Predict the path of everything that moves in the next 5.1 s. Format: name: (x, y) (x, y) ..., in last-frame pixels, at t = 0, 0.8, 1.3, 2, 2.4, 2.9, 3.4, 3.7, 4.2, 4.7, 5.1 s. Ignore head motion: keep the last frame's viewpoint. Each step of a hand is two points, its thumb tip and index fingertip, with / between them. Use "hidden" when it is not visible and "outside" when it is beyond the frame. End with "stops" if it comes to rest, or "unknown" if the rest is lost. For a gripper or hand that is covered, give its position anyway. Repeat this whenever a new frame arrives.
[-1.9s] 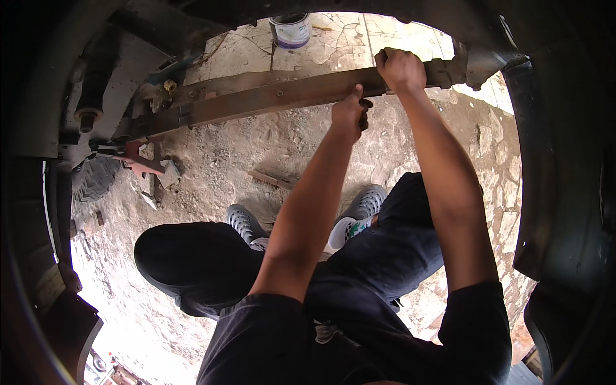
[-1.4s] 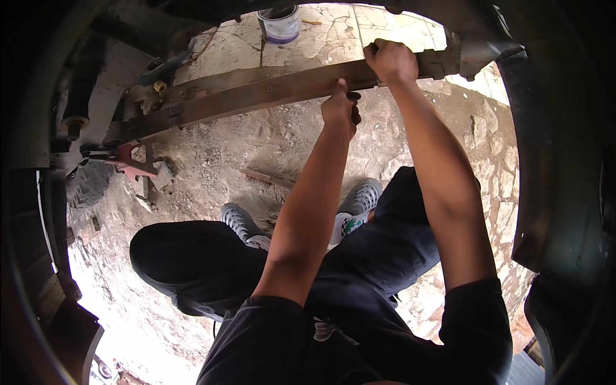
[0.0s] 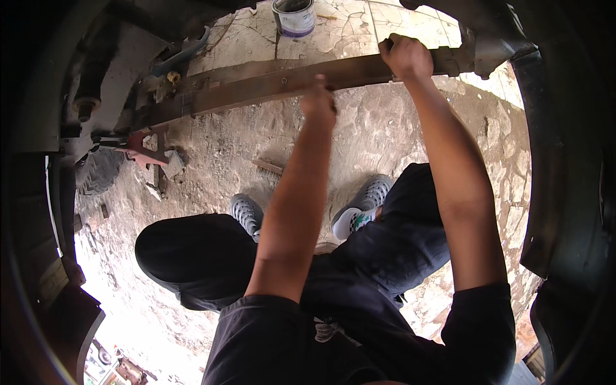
small folded piece of reddish sandpaper: hidden (260, 96) (256, 98) hidden hidden hidden (324, 82) (262, 96) (369, 77) hidden hidden
left hand: (314, 74)/(321, 86) (262, 89)/(271, 99) (259, 88)/(271, 100) (273, 85)/(282, 98) (256, 89)/(265, 102) (294, 82)/(297, 96) (320, 74)/(323, 89) (263, 89)/(269, 102) (364, 69)/(369, 84) (353, 70)/(353, 84) (305, 76)/(310, 91)

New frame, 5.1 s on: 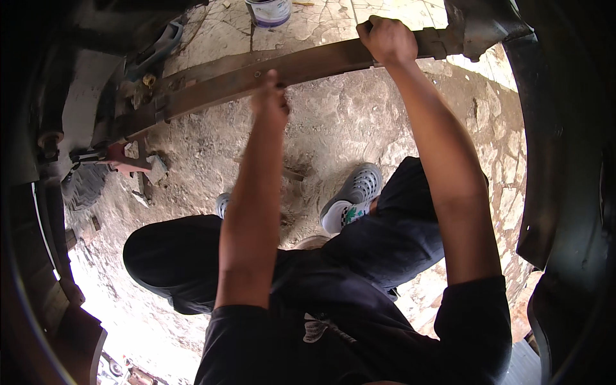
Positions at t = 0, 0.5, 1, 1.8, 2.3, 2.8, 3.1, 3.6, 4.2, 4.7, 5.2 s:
small folded piece of reddish sandpaper: hidden hidden (365, 62) hidden hidden (354, 59) (295, 78) hidden hidden (349, 64) (310, 69)
left hand: (279, 68)/(285, 82) (343, 55)/(353, 70) (365, 53)/(374, 74) (326, 55)/(332, 71) (343, 54)/(352, 66) (347, 55)/(361, 71) (298, 69)/(313, 85) (303, 58)/(314, 75) (311, 59)/(320, 76) (346, 57)/(354, 79) (328, 54)/(333, 72)

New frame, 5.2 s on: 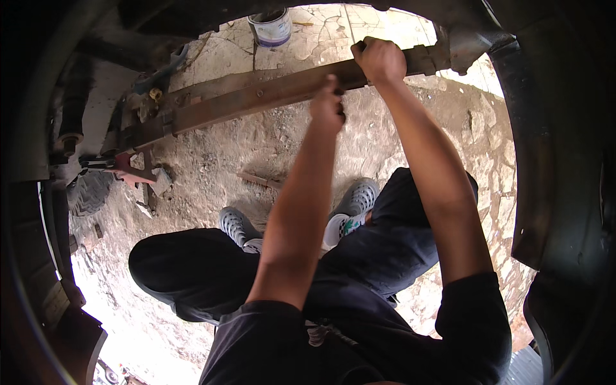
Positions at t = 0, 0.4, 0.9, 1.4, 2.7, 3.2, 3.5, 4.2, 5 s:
wooden-handled wire brush: (267, 181) (267, 181) (267, 181) (262, 183) (215, 137) (226, 129) (212, 107) (224, 124) (268, 101)
small folded piece of reddish sandpaper: (310, 89) (283, 93) (272, 143) (232, 176) (231, 150) (234, 145) (239, 143) (233, 144) (235, 146)
left hand: (327, 75)/(332, 92) (288, 81)/(296, 95) (269, 135)/(285, 152) (232, 173)/(248, 173) (228, 149)/(247, 154) (232, 146)/(250, 153) stops
right hand: (355, 46)/(367, 50) (357, 47)/(368, 51) (355, 45)/(365, 50) (284, 194)/(284, 178) (296, 139)/(292, 109) (296, 143)/(292, 109) (286, 107)/(280, 78) (316, 123)/(308, 94) (335, 119)/(351, 81)

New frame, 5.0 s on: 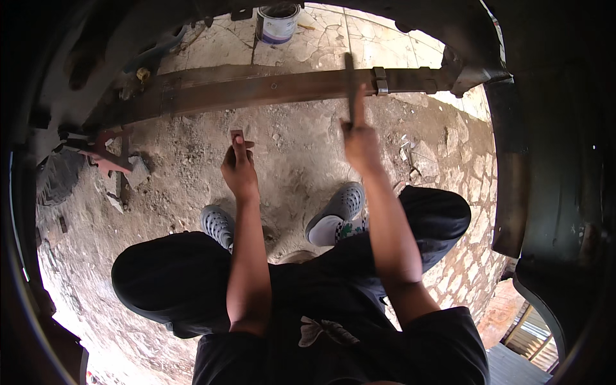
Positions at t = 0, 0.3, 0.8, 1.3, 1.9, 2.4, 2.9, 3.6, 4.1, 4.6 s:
wooden-handled wire brush: (351, 90) (352, 85) (379, 108) (378, 86) (378, 82) (375, 101) (374, 96) (363, 71) (368, 67) (373, 72)
small folded piece of reddish sandpaper: (237, 136) (234, 134) (246, 137) (259, 133) (268, 136) (290, 129) (293, 134) (287, 142) (285, 135) (285, 133)
left hand: (238, 136)/(254, 147) (234, 134)/(251, 145) (245, 135)/(261, 147) (260, 133)/(273, 148) (270, 136)/(282, 151) (291, 133)/(299, 148) (292, 136)/(300, 152) (287, 143)/(297, 158) (286, 134)/(297, 149) (288, 132)/(297, 148)
right hand: (344, 122)/(366, 89) (344, 125)/(353, 87) (376, 139)/(387, 99) (378, 118)/(391, 80) (376, 114)/(390, 78) (375, 132)/(390, 93) (370, 130)/(387, 92) (361, 109)/(376, 73) (365, 101)/(383, 68) (373, 105)/(389, 71)

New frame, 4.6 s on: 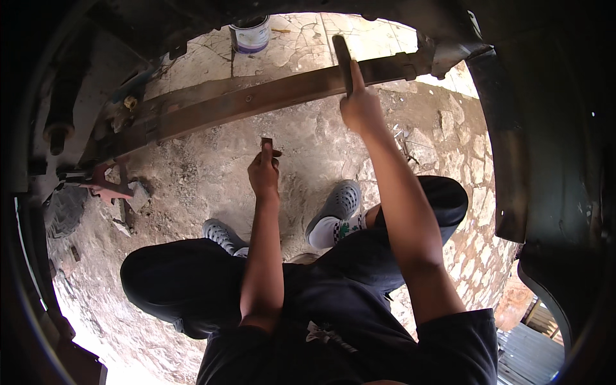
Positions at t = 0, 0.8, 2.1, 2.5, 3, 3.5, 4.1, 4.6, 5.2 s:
wooden-handled wire brush: (345, 67) (306, 102) (249, 74) (243, 85) (221, 97) (225, 99) (257, 96) (272, 115) (274, 110)
small folded piece of reddish sandpaper: (267, 142) (261, 146) (241, 153) (241, 159) (232, 160) (230, 163) (231, 164) (235, 161) (226, 162)
left hand: (269, 142)/(281, 156) (261, 145)/(272, 157) (239, 152)/(254, 162) (238, 157)/(253, 166) (229, 160)/(245, 166) (228, 161)/(243, 170) (228, 160)/(242, 169) (233, 158)/(246, 166) (225, 161)/(240, 167)
right hand: (349, 100)/(361, 63) (311, 136)/(325, 95) (261, 109)/(270, 70) (258, 117)/(267, 78) (244, 126)/(246, 86) (250, 134)/(249, 94) (274, 129)/(276, 91) (290, 149)/(292, 108) (282, 147)/(290, 111)

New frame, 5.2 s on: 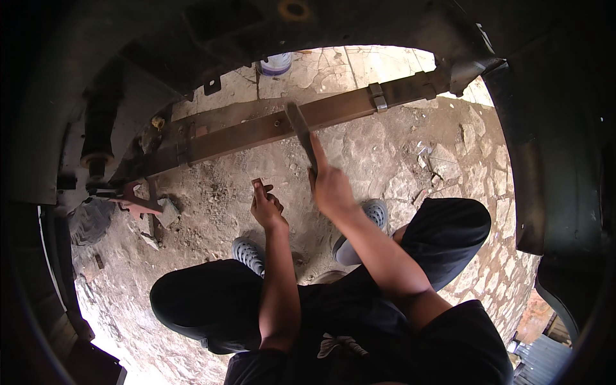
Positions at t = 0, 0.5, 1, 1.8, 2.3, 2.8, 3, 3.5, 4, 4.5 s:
wooden-handled wire brush: (304, 136) (308, 134) (371, 137) (360, 83) (307, 199) (296, 191) stops
small folded piece of reddish sandpaper: (257, 183) (265, 181) (264, 180) (292, 167) (284, 169) (322, 161) (336, 140) (350, 105) (311, 112) (315, 107)
left hand: (256, 182)/(270, 188) (262, 180)/(277, 187) (260, 175)/(274, 181) (293, 165)/(304, 174) (281, 175)/(290, 175) (319, 165)/(321, 168) (332, 145)/(331, 150) (269, 105)/(259, 94) (272, 101)/(265, 97) (269, 102)/(265, 107)
right hand: (312, 169)/(318, 134) (316, 166)/(325, 129) (371, 167)/(383, 131) (357, 108)/(367, 77) (309, 218)/(314, 192) (324, 184)/(329, 161) (345, 151)/(341, 132) (353, 125)/(353, 103) (323, 127)/(322, 106) (327, 123)/(321, 105)

